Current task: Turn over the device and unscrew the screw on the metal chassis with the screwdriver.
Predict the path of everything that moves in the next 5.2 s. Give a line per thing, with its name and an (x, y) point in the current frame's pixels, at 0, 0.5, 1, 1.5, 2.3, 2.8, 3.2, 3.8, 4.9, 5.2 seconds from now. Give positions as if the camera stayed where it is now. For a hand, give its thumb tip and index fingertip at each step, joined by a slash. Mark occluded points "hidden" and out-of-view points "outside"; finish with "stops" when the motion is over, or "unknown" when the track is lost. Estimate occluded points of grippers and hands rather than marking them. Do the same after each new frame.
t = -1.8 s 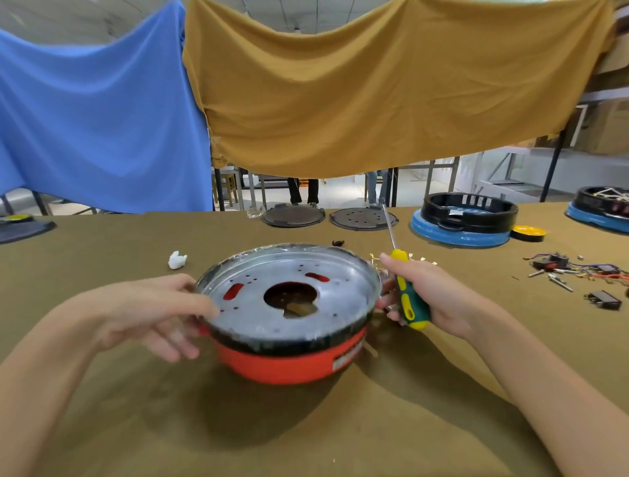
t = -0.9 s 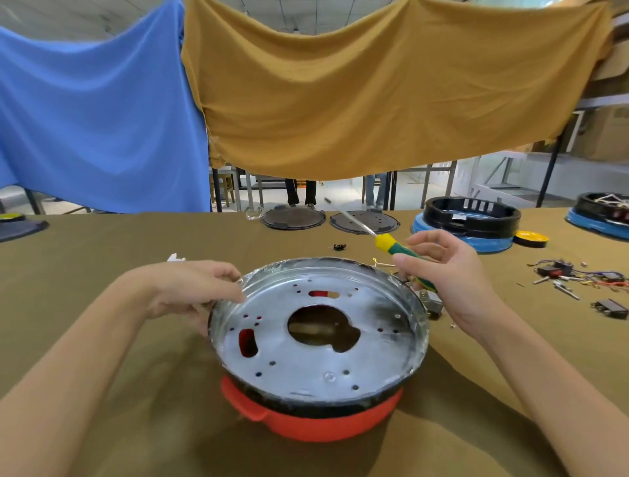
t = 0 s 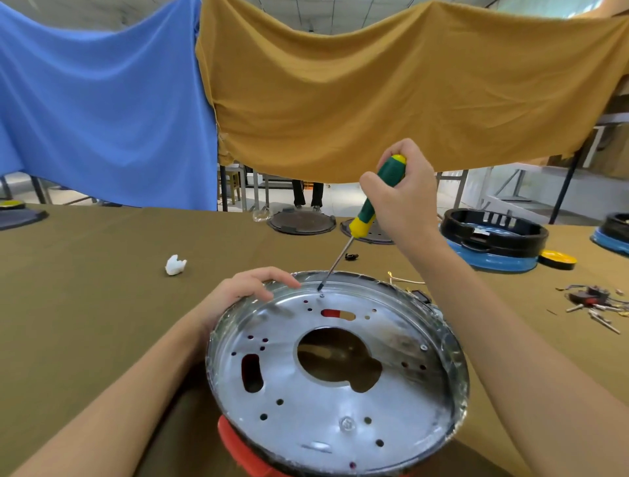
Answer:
green and yellow screwdriver: (361, 226) (362, 228) (338, 222) (315, 222) (329, 222) stops
left hand: (268, 298)/(298, 294) (267, 300)/(297, 296) (267, 300)/(296, 299) (265, 299)/(293, 308) stops
right hand: (366, 179)/(380, 173) (365, 178)/(379, 173) (323, 177)/(335, 165) (280, 172)/(306, 167) (337, 180)/(320, 177) (313, 183)/(326, 177) (298, 172)/(342, 171) (305, 175)/(335, 162) (315, 168)/(333, 171) (316, 174)/(330, 172)

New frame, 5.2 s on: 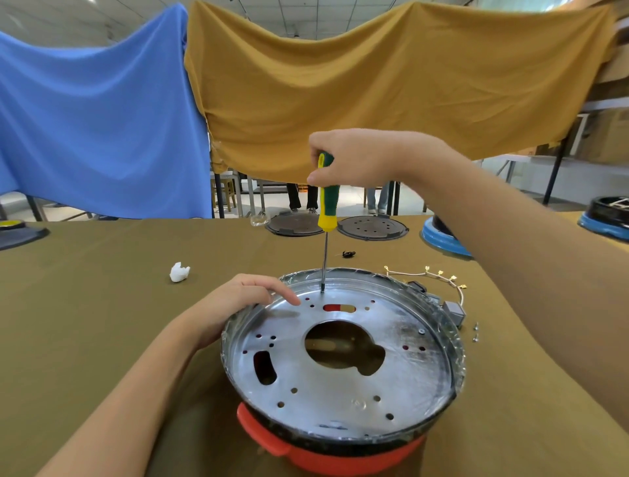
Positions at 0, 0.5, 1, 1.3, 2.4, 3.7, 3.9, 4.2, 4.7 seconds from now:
left hand: (270, 298)/(298, 304) (271, 298)/(298, 304) (269, 299)/(298, 305) (271, 300)/(302, 297) (277, 298)/(299, 270) stops
right hand: (310, 177)/(322, 174) (304, 175)/(322, 169) (299, 169)/(323, 171) (298, 184)/(311, 180) (330, 179)/(323, 183) (299, 169)/(314, 169) (317, 176)/(304, 150) (294, 168)/(309, 171) (288, 168)/(303, 169)

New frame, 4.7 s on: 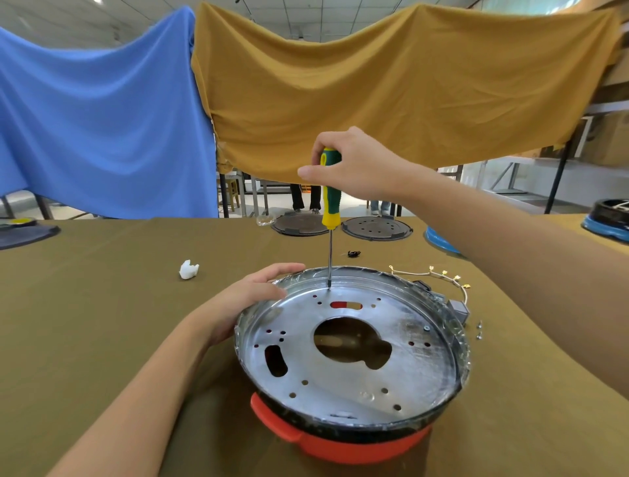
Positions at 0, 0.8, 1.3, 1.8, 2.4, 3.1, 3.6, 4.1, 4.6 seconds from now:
green and yellow screwdriver: (331, 217) (335, 215) (334, 215) (337, 215) (338, 205) (375, 237) (399, 219) (415, 229) (394, 229)
small silver screw: (329, 287) (330, 287) (329, 287) (329, 288) (324, 278) (293, 262) (268, 245) (297, 257) (370, 261)
left hand: (287, 294)/(306, 268) (288, 295)/(307, 268) (288, 293)/(308, 267) (287, 295)/(307, 269) (288, 293)/(308, 268) (295, 272)/(299, 271) (265, 245)/(269, 249) (296, 258)/(296, 262) (370, 252)/(369, 276)
right hand: (299, 169)/(312, 170) (326, 171)/(316, 155) (322, 167)/(314, 154) (313, 171)/(317, 160) (342, 164)/(328, 133) (407, 215)/(414, 207) (441, 201)/(447, 204) (416, 231)/(401, 223) (368, 266)/(376, 251)

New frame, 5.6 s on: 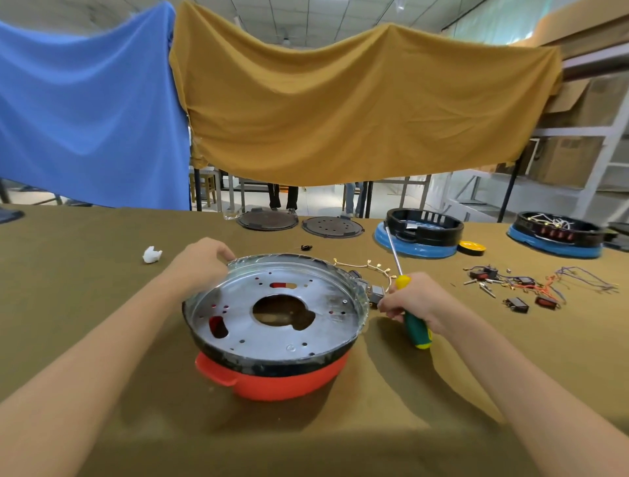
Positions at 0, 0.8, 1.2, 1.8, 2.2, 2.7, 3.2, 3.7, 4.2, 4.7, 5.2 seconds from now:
red round device with metal chassis: (276, 325) (301, 309) (257, 340) (272, 335) (272, 339) stops
green and yellow screwdriver: (404, 284) (405, 247) (340, 242) (344, 252) (312, 250) (309, 248) (318, 257) (318, 257) (286, 231) (294, 230) (298, 230)
left hand: (221, 269)/(235, 259) (220, 276)/(229, 278) (184, 305)/(182, 317) (194, 295)/(197, 299) (218, 264)/(237, 263) (218, 279)/(234, 263) stops
right hand: (382, 313)/(386, 306) (365, 263)/(376, 268) (311, 258)/(323, 265) (322, 272)/(340, 269) (310, 259)/(319, 251) (312, 247)/(314, 245) (320, 254)/(321, 255) (321, 253)/(320, 254) (290, 217)/(288, 212) (297, 212)/(297, 210) (302, 212)/(301, 209)

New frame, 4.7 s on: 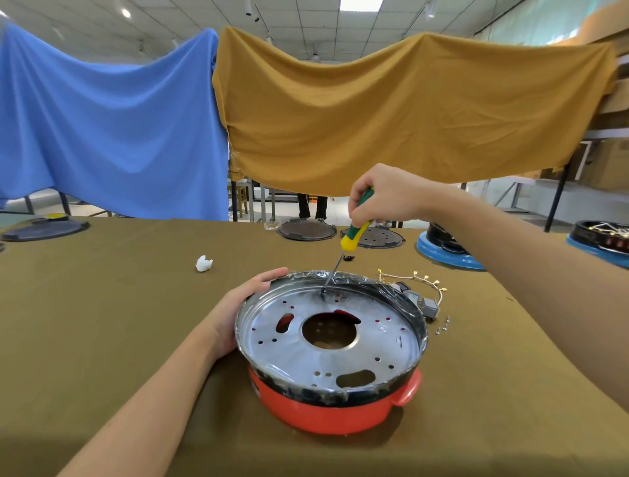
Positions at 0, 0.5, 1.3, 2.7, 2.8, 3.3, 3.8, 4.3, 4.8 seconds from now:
right hand: (353, 222)/(353, 220) (357, 223)/(357, 220) (353, 221)/(352, 219) (354, 220)/(355, 218) (355, 218)/(357, 218) (357, 219)/(358, 219) (355, 215)/(357, 215) (357, 219)/(358, 218) (342, 217)/(339, 210)

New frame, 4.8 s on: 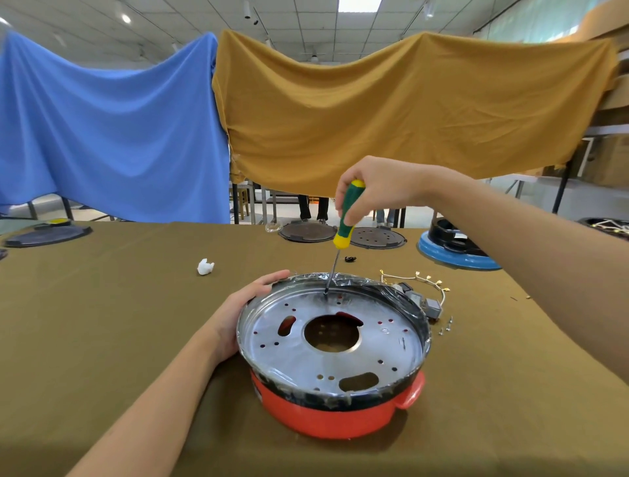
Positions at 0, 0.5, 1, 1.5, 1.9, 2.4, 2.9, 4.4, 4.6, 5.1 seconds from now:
green and yellow screwdriver: (342, 238) (329, 234) (333, 232) (337, 232) (337, 233) (336, 232) (330, 232) (333, 232) stops
right hand: (342, 219)/(340, 212) (315, 204)/(323, 202) (314, 193)/(336, 198) (312, 189)/(349, 195) (317, 202)/(337, 202) (309, 204)/(328, 200) (310, 201)/(321, 198) (324, 201)/(326, 195) (320, 194)/(344, 194) (320, 191)/(343, 194)

